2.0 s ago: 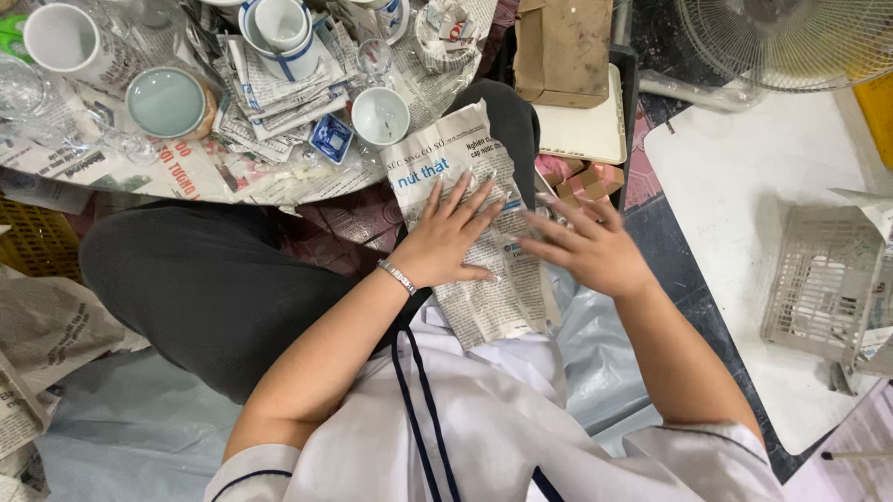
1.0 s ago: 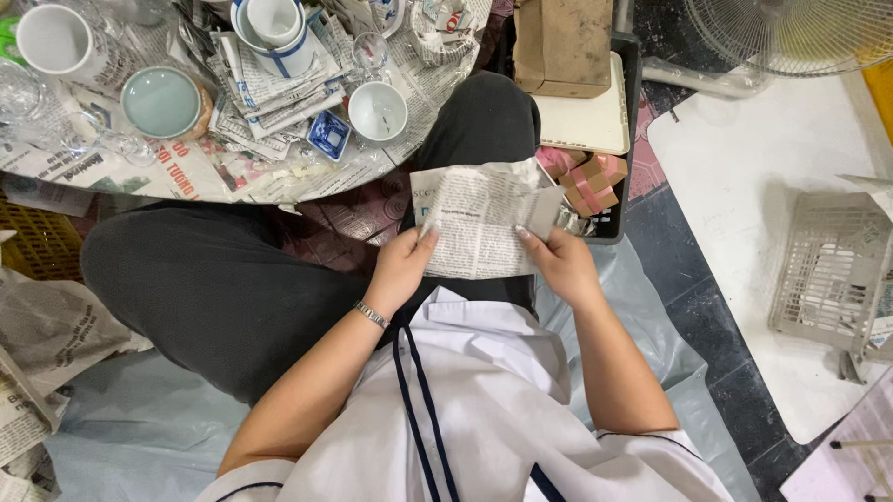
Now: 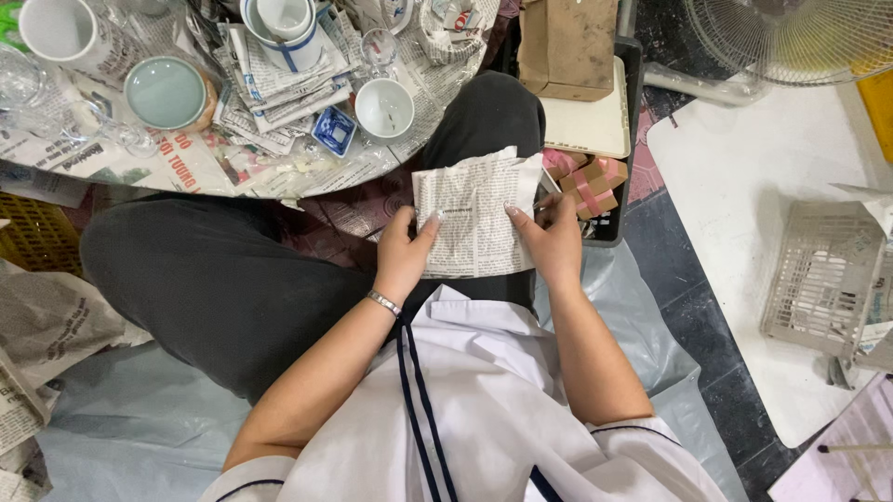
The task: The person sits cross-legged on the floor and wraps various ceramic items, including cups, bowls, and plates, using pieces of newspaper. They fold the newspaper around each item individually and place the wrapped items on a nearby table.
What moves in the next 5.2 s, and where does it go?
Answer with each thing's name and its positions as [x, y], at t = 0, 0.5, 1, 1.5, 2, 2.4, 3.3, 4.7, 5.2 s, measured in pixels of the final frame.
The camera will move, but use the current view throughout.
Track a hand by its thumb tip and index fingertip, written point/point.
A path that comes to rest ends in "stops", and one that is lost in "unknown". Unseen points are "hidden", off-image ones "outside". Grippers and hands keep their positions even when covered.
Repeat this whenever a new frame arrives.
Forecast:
newspaper sheet with blue headline: [476, 216] [497, 224] [499, 238] [500, 264] [500, 258] [489, 254] [482, 253] [475, 244] [475, 266]
left hand: [440, 216]/[424, 222] [430, 222]/[426, 211] [455, 246]/[458, 224] [441, 248]/[461, 238] [453, 255]/[475, 252] [444, 280]/[438, 280] [489, 298]/[489, 254] [442, 264]/[441, 255] [462, 311]/[459, 294]
right hand: [509, 211]/[542, 207] [514, 243]/[547, 191] [527, 245]/[522, 233] [529, 258]/[526, 242] [530, 264]/[531, 258] [528, 285]/[526, 272] [520, 278]/[523, 266] [480, 259]/[490, 251] [497, 307]/[497, 294]

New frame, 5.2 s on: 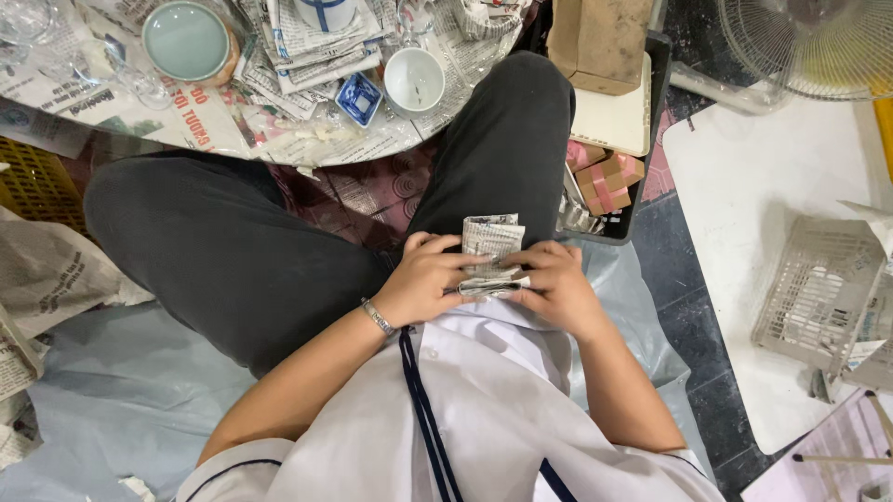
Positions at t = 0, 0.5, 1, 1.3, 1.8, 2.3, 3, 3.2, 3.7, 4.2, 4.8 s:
newspaper sheet with blue headline: [493, 255] [492, 244] [488, 246] [475, 248] [372, 130] [333, 73] [310, 82] outside outside outside outside
left hand: [477, 300]/[474, 283] [481, 238]/[458, 248] [476, 257]/[450, 235] [474, 267]/[465, 241] [336, 149]/[340, 130] [324, 113]/[303, 64] [276, 96]/[280, 75] [160, 50]/[154, 64] outside outside outside
right hand: [511, 298]/[512, 285] [506, 255]/[530, 240] [497, 250]/[528, 222] [503, 257]/[509, 240] [379, 128]/[372, 104] [361, 66]/[359, 59] [341, 90]/[328, 63] [339, 65]/[330, 28] [341, 61]/[326, 31] stops

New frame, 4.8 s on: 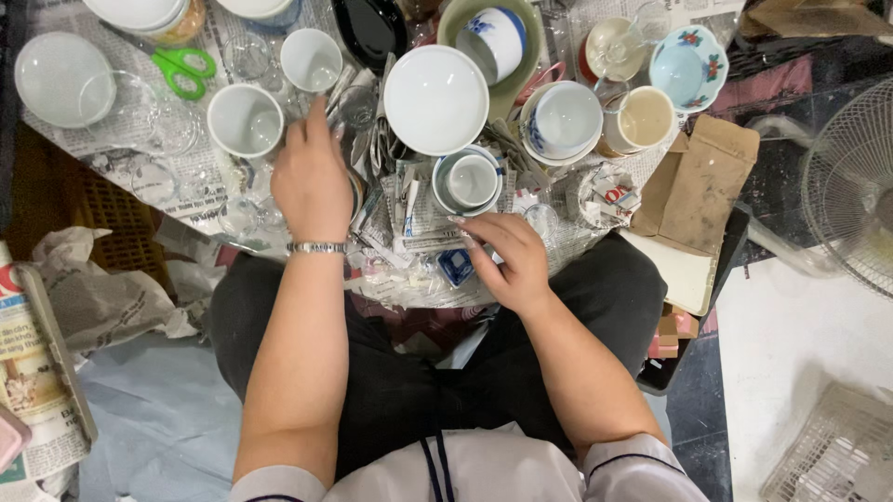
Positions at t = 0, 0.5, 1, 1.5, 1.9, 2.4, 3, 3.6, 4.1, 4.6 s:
crumpled newspaper sheet with colour print: hidden outside outside outside [372, 270] [394, 267] [391, 265] [405, 276] [405, 289] [411, 279]
left hand: [333, 136]/[317, 99] [330, 216]/[330, 196] [320, 190]/[329, 179] [321, 192]/[327, 176] [383, 344]/[361, 216] [420, 312]/[384, 231] [393, 307]/[383, 215] [379, 315]/[378, 215] [397, 329]/[415, 228] [389, 314]/[398, 215]
right hand: [472, 244]/[464, 223] [545, 239]/[548, 222] [553, 8]/outside outside [433, 311]/[411, 306] [439, 286]/[451, 269] [448, 283]/[460, 272] [494, 327]/[526, 312] [450, 307]/[449, 296] [455, 317]/[481, 305]

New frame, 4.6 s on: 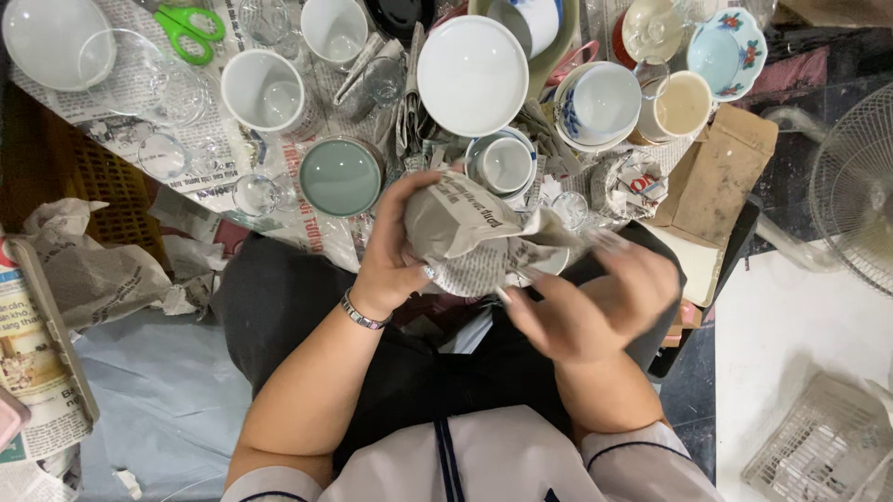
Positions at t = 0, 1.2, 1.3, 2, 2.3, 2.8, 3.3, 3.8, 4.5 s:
crumpled newspaper sheet with colour print: [467, 233] [452, 210] [448, 208] [431, 222] [414, 239] [432, 251] [491, 261] [477, 257] [452, 270]
left hand: [432, 272]/[436, 173] [431, 270]/[379, 175] [428, 264]/[374, 170] [366, 252]/[369, 158] [324, 242]/[396, 161] [371, 255]/[403, 160] [475, 303]/[457, 202] [407, 225]/[423, 209] [383, 209]/[397, 214]
right hand: [499, 278]/[532, 265] [474, 240]/[528, 205] [471, 239]/[533, 216] [416, 336]/[439, 333] [411, 338]/[411, 344] [443, 273]/[478, 256] [470, 277]/[473, 257] [477, 278]/[477, 250] [505, 307]/[521, 286]

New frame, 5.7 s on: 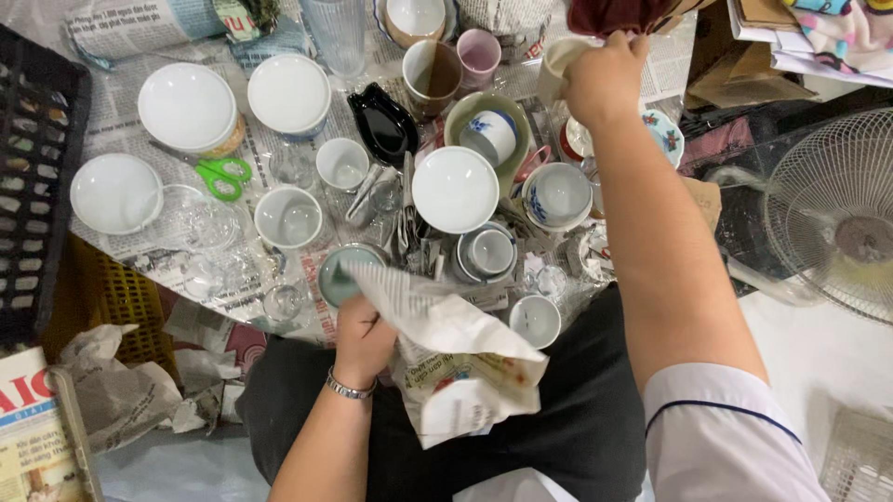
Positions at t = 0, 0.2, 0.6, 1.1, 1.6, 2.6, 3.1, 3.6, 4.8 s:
crumpled newspaper sheet with colour print: [449, 356] [434, 338] [445, 350] [488, 369] [553, 491] [586, 465] [585, 438] [558, 435] [590, 453]
left hand: [401, 308]/[408, 297] [403, 301]/[408, 290] [415, 311]/[414, 298] [480, 351]/[478, 338] [550, 478]/[553, 461] [601, 451]/[601, 431] [575, 477]/[609, 467] outside/[544, 432] outside/[570, 492]
right hand: [563, 89]/[581, 82] [550, 98]/[567, 90] [556, 83]/[564, 67] outside outside [602, 488]/[602, 462] [614, 434]/[655, 405] [598, 478]/[615, 458] outside/[626, 483]

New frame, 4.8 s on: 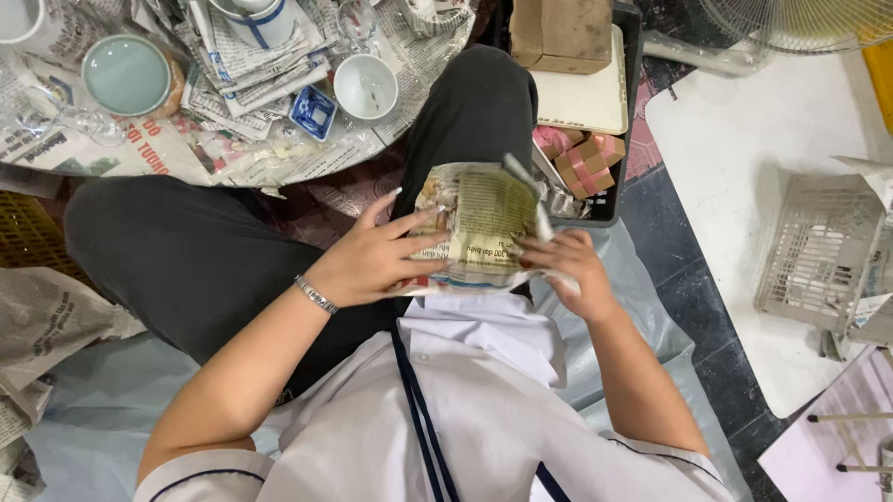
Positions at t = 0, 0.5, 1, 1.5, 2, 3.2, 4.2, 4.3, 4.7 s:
crumpled newspaper sheet with colour print: [474, 230] [480, 213] [478, 187] [472, 198] [473, 184] [560, 227] [499, 262] [491, 259] [480, 266]
left hand: [419, 283]/[445, 264] [432, 239]/[437, 220] [421, 178]/[426, 178] [421, 232]/[428, 224] [515, 254]/[535, 214] [491, 264]/[523, 221] [444, 225]/[480, 227] [441, 223]/[473, 223] [437, 269]/[477, 268]
right hand: [535, 279]/[527, 259] [548, 223]/[543, 202] [545, 174]/[548, 166] [535, 170]/[543, 161] [531, 170]/[543, 161] [611, 273]/[630, 203] [527, 245]/[514, 229] [531, 246]/[511, 238] [522, 255]/[498, 246]

